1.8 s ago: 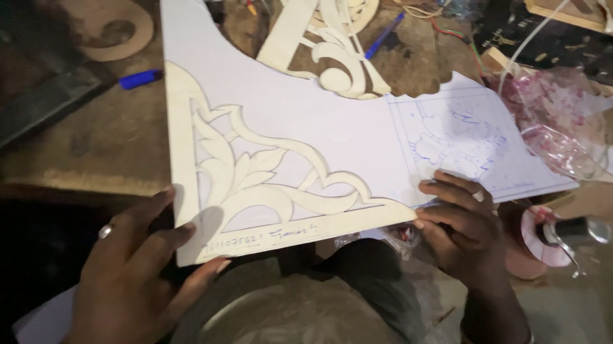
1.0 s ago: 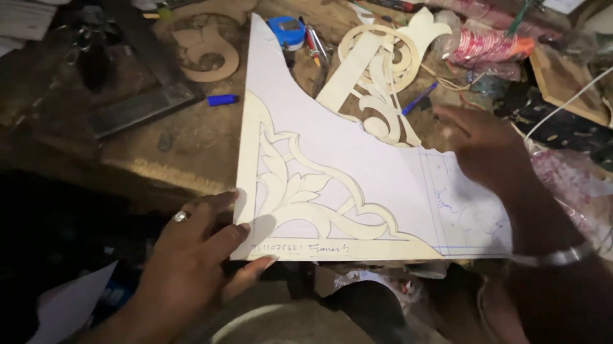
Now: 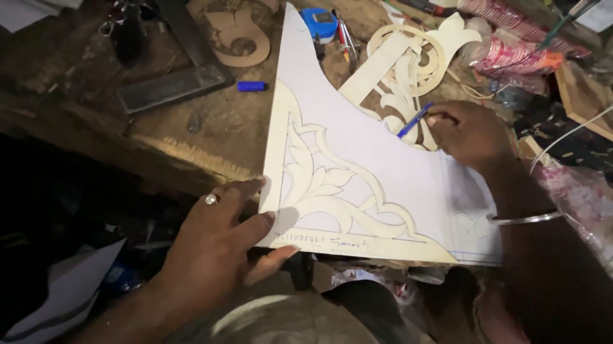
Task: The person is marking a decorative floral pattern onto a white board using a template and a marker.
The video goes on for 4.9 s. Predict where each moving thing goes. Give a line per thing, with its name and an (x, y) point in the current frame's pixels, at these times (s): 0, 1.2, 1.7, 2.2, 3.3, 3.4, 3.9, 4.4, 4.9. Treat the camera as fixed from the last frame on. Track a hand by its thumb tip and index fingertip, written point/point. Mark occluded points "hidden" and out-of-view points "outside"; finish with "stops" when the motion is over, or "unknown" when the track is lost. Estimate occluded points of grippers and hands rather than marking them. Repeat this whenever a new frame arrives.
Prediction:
blue marker pen: (416, 119) (351, 170) (328, 185) (328, 184) (359, 100) (358, 101) (354, 101) (341, 77) (322, 53)
left hand: (287, 253)/(270, 217) (289, 266)/(275, 227) (293, 242)/(274, 193) (305, 228)/(292, 138) (313, 230)/(301, 137) stops
right hand: (436, 122)/(433, 114) (336, 203)/(345, 171) (313, 236)/(316, 188) (316, 239)/(316, 184) (340, 108)/(336, 110) (338, 109)/(336, 112) (332, 111)/(333, 115) (320, 91)/(324, 93) (301, 66)/(308, 69)

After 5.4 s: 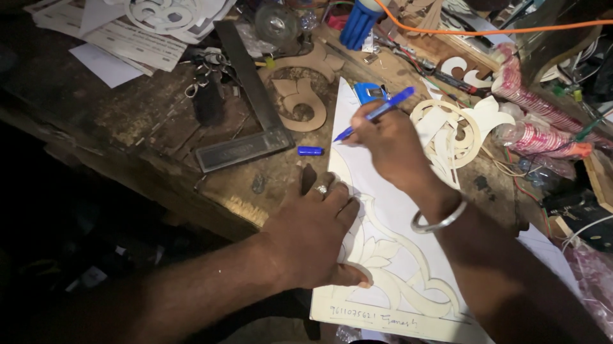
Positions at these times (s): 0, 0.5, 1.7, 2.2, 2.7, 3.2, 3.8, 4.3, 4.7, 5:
blue marker pen: (375, 114) (404, 156) (420, 166) (418, 173) (419, 175) (431, 195) (467, 225) (491, 255) (498, 268) (504, 270)
left hand: (366, 286)/(350, 199) (368, 284)/(355, 197) (368, 282)/(356, 195) (370, 282)/(357, 195) (369, 281)/(356, 194) (367, 281)/(361, 194) (370, 281)/(366, 193) stops
right hand: (355, 122)/(353, 129) (383, 163)/(382, 165) (400, 173)/(398, 176) (398, 180)/(395, 182) (399, 183)/(397, 185) (408, 204)/(406, 206) (443, 230)/(440, 232) (463, 259)/(457, 260) (470, 271)/(463, 273) (476, 272)/(472, 271)

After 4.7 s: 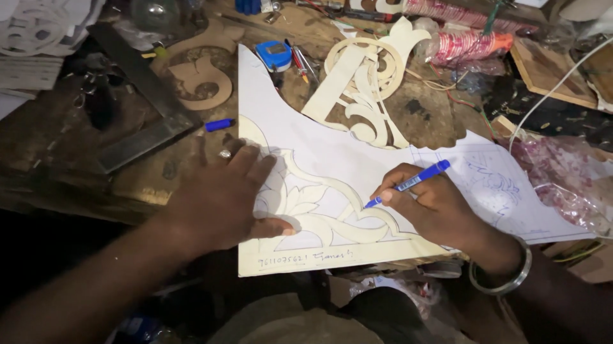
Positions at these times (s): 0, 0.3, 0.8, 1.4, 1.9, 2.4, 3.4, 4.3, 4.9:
blue marker pen: (408, 183) (416, 184) (438, 191) (449, 204) (449, 211) (426, 243) (424, 246) (461, 229) (455, 226)
left hand: (289, 233)/(271, 152) (288, 231)/(270, 149) (285, 227)/(269, 151) (281, 228)/(267, 151) (282, 228)/(266, 151) (282, 226)/(266, 148) (386, 280)/(385, 228) (368, 265)/(389, 232) (370, 265)/(393, 233)
right hand: (383, 195)/(382, 199) (391, 194)/(391, 194) (411, 199)/(411, 200) (421, 213)/(417, 213) (421, 219)/(416, 220) (402, 259)/(401, 230) (402, 259)/(402, 239) (437, 231)/(421, 219) (428, 229)/(413, 228)

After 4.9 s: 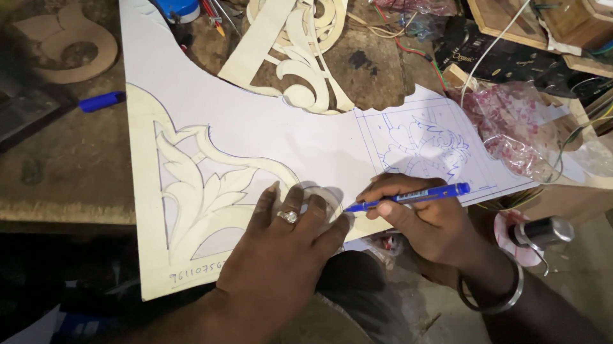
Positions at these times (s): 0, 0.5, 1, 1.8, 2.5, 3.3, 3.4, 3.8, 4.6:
blue marker pen: (409, 198) (429, 201) (456, 214) (485, 215) (403, 236) (392, 197) (391, 200) (390, 200) (398, 202)
left hand: (319, 254)/(343, 214) (319, 254)/(341, 213) (323, 252)/(343, 212) (326, 254)/(342, 212) (315, 258)/(343, 225) (313, 259)/(336, 224) stops
right hand: (381, 205)/(365, 203) (396, 208)/(384, 206) (426, 219)/(407, 217) (452, 221)/(435, 210) (381, 236)/(374, 218) (353, 207)/(346, 202) (351, 208)/(345, 203) (350, 209)/(345, 203) (359, 213)/(347, 205)

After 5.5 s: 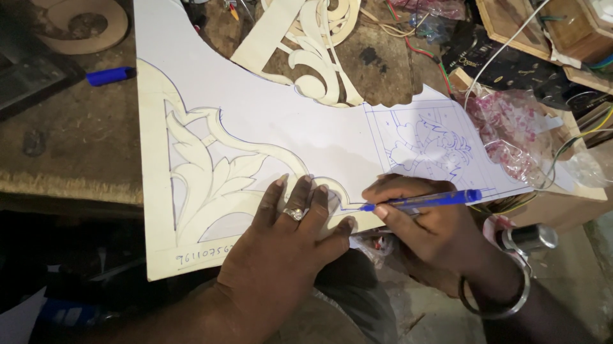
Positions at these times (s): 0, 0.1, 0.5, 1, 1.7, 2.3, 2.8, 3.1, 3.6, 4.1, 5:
blue marker pen: (422, 201) (427, 201) (416, 208) (385, 209) (393, 174) (393, 221) (391, 226) (389, 225) (382, 220) (335, 211) (366, 203)
left hand: (320, 253)/(346, 219) (320, 254)/(346, 219) (319, 252)/(345, 218) (317, 253)/(332, 228) (318, 257)/(346, 219) (318, 256)/(339, 224) (279, 274)/(275, 220) (234, 261)/(223, 212) (233, 261)/(242, 214) stops
right hand: (379, 209)/(373, 202) (384, 209)/(377, 202) (374, 216)/(371, 208) (343, 224)/(341, 212) (352, 192)/(350, 189) (357, 208)/(347, 200) (352, 212)/(344, 205) (350, 214)/(342, 206) (337, 215)/(325, 199) (287, 220)/(282, 211) (320, 221)/(317, 212)

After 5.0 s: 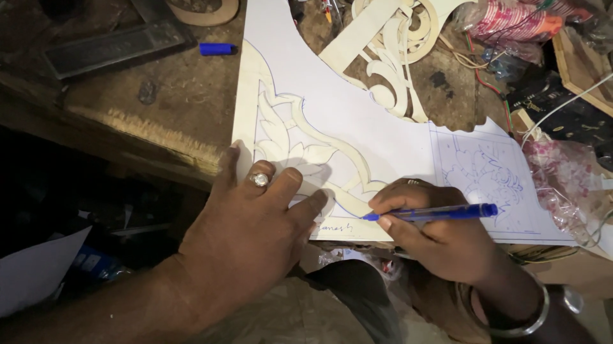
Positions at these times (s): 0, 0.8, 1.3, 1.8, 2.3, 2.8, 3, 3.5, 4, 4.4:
blue marker pen: (431, 214) (398, 220) (397, 186) (393, 200) (383, 198) (387, 208) (386, 202) (366, 174) (340, 185) (344, 201)
left hand: (304, 236)/(317, 195) (303, 237)/(319, 193) (311, 233)/(318, 195) (312, 239)/(316, 195) (311, 242)/(299, 187) (310, 239)/(292, 182) (310, 239)/(292, 183) (311, 237)/(294, 168) (309, 235)/(289, 142) (304, 231)/(289, 146)
right hand: (382, 220)/(378, 212) (349, 225)/(347, 216) (350, 204)/(347, 200) (344, 210)/(342, 205) (337, 209)/(337, 203) (338, 218)/(340, 215) (337, 214)/(339, 211) (319, 197)/(321, 184) (295, 211)/(297, 197) (297, 225)/(298, 209)

